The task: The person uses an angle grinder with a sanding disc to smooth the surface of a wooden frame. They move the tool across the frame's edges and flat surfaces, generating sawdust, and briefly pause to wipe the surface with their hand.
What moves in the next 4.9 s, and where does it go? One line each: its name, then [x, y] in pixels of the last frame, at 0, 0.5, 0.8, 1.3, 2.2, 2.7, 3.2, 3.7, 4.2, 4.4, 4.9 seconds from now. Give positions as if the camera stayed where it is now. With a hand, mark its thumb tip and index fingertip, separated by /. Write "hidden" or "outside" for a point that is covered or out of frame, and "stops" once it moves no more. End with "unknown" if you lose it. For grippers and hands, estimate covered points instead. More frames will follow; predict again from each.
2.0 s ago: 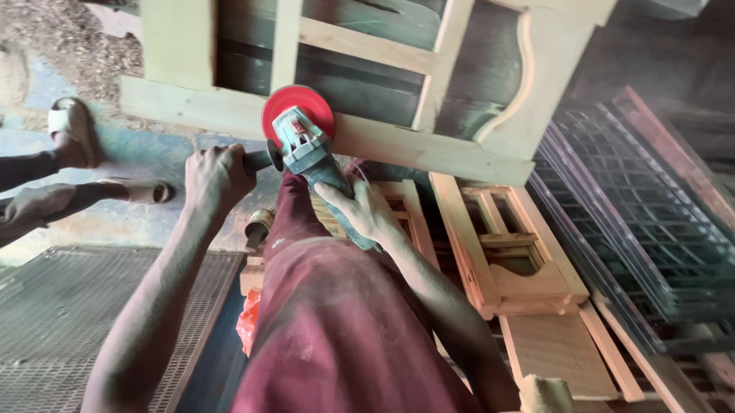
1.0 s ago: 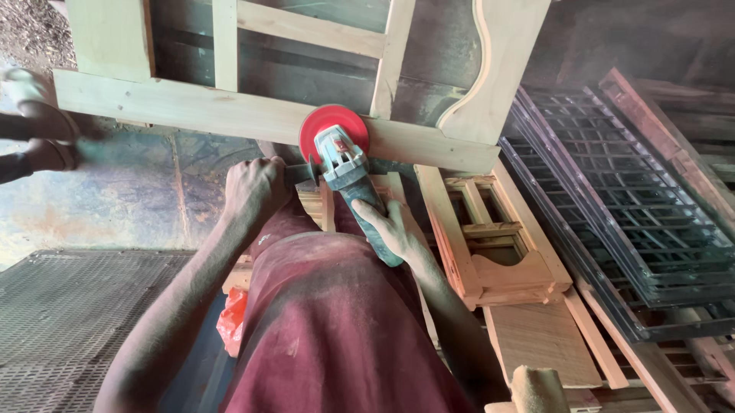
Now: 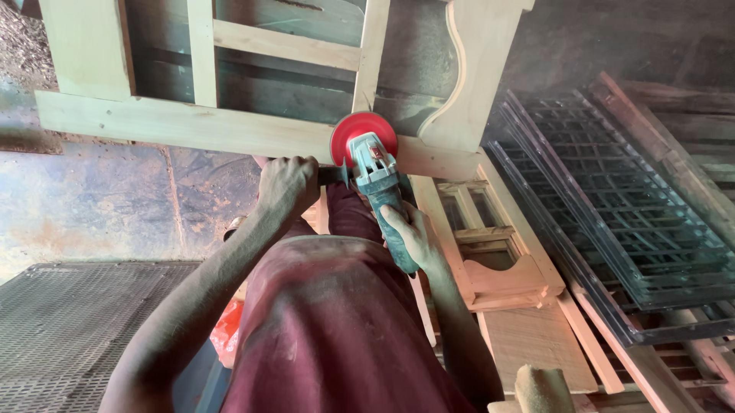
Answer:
angle grinder with red sanding disc: [377, 181] [383, 163] [386, 145] [388, 122] [389, 72] [388, 43] [386, 106] [396, 55] [397, 70] [401, 36] [399, 40]
left hand: [312, 172]/[304, 176] [312, 153]/[308, 156] [316, 135]/[313, 137] [316, 107]/[312, 112] [313, 61]/[310, 64] [311, 38]/[308, 37] [316, 83]/[313, 88] [321, 35]/[318, 37] [325, 50]/[323, 52] [320, 28]/[321, 25] [321, 25]/[317, 22]
right hand: [387, 209]/[383, 214] [393, 189]/[386, 200] [394, 172]/[387, 189] [396, 147]/[390, 163] [397, 100]/[389, 124] [395, 69]/[387, 98] [389, 124]/[381, 149] [401, 83]/[390, 113] [401, 94]/[389, 123] [408, 67]/[396, 103] [403, 68]/[390, 102]

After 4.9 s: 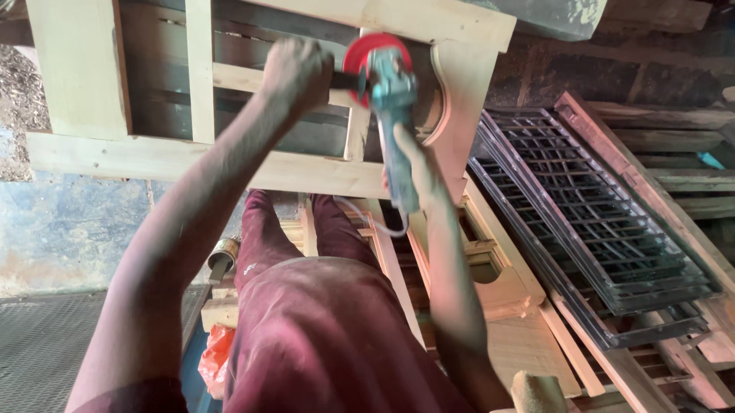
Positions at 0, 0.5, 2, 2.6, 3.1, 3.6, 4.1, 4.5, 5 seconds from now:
angle grinder with red sanding disc: [393, 101] [386, 197] [351, 243] [447, 247] [415, 243] [493, 260] [428, 242] [491, 256] [421, 252]
left hand: [318, 84]/[314, 81] [321, 177]/[317, 178] [284, 248]/[289, 242] [383, 228]/[380, 230] [358, 228]/[354, 227] [438, 227]/[433, 224] [372, 230]/[369, 219] [432, 235]/[429, 233] [367, 244]/[365, 237]
right hand: [399, 132]/[386, 157] [392, 224]/[383, 237] [365, 279]/[363, 282] [453, 278]/[443, 283] [433, 274]/[425, 279] [494, 285]/[481, 284] [456, 273]/[449, 277] [498, 284]/[486, 285] [431, 290]/[426, 285]

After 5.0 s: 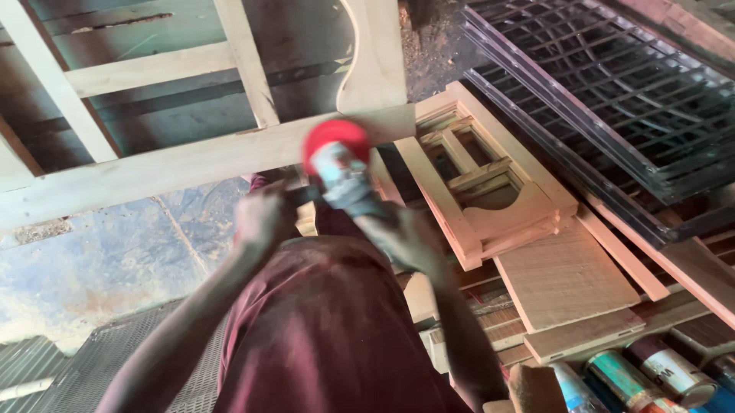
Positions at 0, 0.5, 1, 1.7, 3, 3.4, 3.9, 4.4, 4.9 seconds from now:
angle grinder with red sanding disc: [349, 189] [371, 191] [377, 187] [347, 175] [360, 17] outside outside outside [378, 140]
left hand: [293, 202]/[289, 196] [306, 207]/[307, 201] [317, 200]/[309, 197] [287, 190]/[274, 185] [288, 18]/[284, 18] outside outside outside [312, 126]/[315, 125]
right hand: [360, 226]/[368, 222] [381, 224]/[382, 220] [389, 218]/[388, 214] [356, 208]/[359, 212] [366, 44]/[364, 72] [323, 15]/[327, 51] outside/[351, 15] outside [379, 157]/[372, 178]

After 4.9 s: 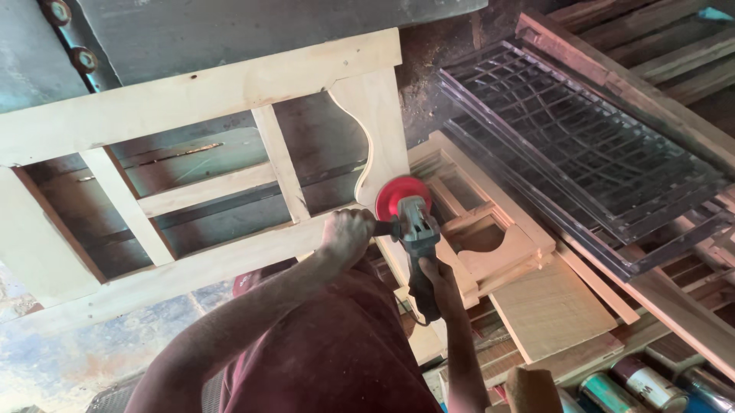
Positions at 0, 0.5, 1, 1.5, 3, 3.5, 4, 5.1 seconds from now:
angle grinder with red sanding disc: [419, 239] [417, 85] [308, 124] [300, 135] [409, 91] [295, 137] [232, 153] [91, 214]
left hand: [360, 227]/[361, 224] [344, 77]/[346, 77] [236, 135]/[239, 145] [233, 154]/[237, 161] [347, 95]/[348, 92] [226, 153]/[226, 161] [181, 174]/[179, 176] [45, 245]/[47, 256]
right hand: [423, 256]/[415, 269] [422, 118]/[411, 137] [316, 154]/[325, 170] [309, 169]/[321, 178] [415, 121]/[410, 138] [306, 169]/[315, 178] [231, 186]/[245, 188] [103, 267]/[138, 247]

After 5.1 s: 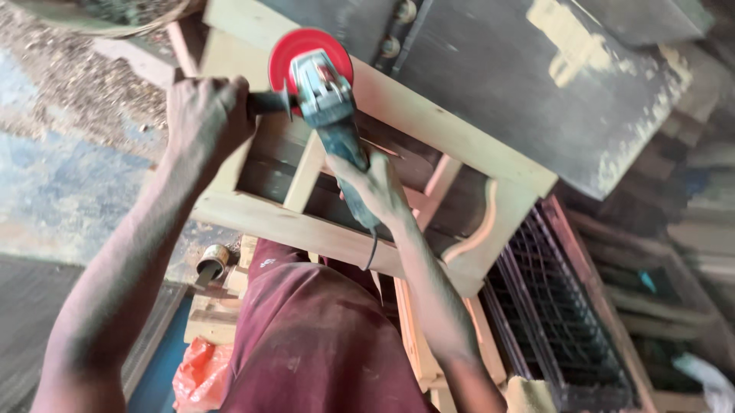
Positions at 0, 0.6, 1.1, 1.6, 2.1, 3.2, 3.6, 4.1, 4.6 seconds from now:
angle grinder with red sanding disc: [328, 112] [248, 75] [295, 98] [341, 108] [382, 116] [486, 171] [466, 207] [467, 193] [445, 232]
left hand: [247, 98]/[236, 107] [170, 71]/[153, 87] [220, 82]/[200, 96] [269, 88]/[251, 93] [311, 91]/[298, 95] [432, 129]/[420, 134] [418, 161]/[409, 165] [420, 145]/[408, 147] [401, 184]/[394, 184]
right hand: [331, 164]/[340, 165] [245, 125]/[268, 143] [292, 142]/[305, 154] [342, 148]/[344, 159] [385, 152]/[383, 164] [483, 201]/[467, 207] [458, 235]/[445, 239] [460, 224]/[445, 230] [434, 262]/[421, 264]

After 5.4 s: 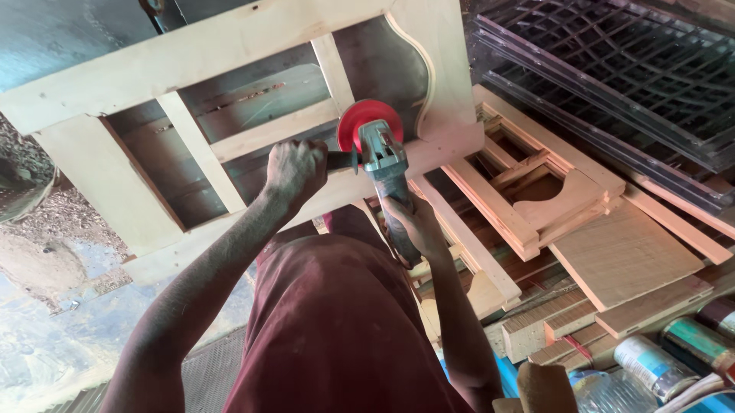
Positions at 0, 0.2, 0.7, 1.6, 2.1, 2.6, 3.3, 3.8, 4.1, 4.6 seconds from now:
angle grinder with red sanding disc: [386, 168] [386, 169] [345, 95] [398, 227] [377, 157] [349, 157] [239, 182] [192, 167] [177, 162] [234, 231]
left hand: [319, 158]/[314, 159] [317, 158]/[311, 158] [268, 91]/[262, 94] [337, 220]/[332, 219] [308, 160]/[303, 157] [277, 163]/[275, 164] [183, 208]/[183, 214] [147, 188]/[142, 201] [130, 188]/[130, 201] [183, 259]/[185, 263]
right hand: [386, 201]/[381, 203] [385, 202]/[383, 205] [353, 143]/[354, 152] [401, 259]/[398, 259] [384, 199]/[384, 205] [355, 196]/[360, 201] [258, 219]/[274, 217] [198, 214]/[227, 212] [186, 210]/[221, 208] [249, 268]/[266, 259]

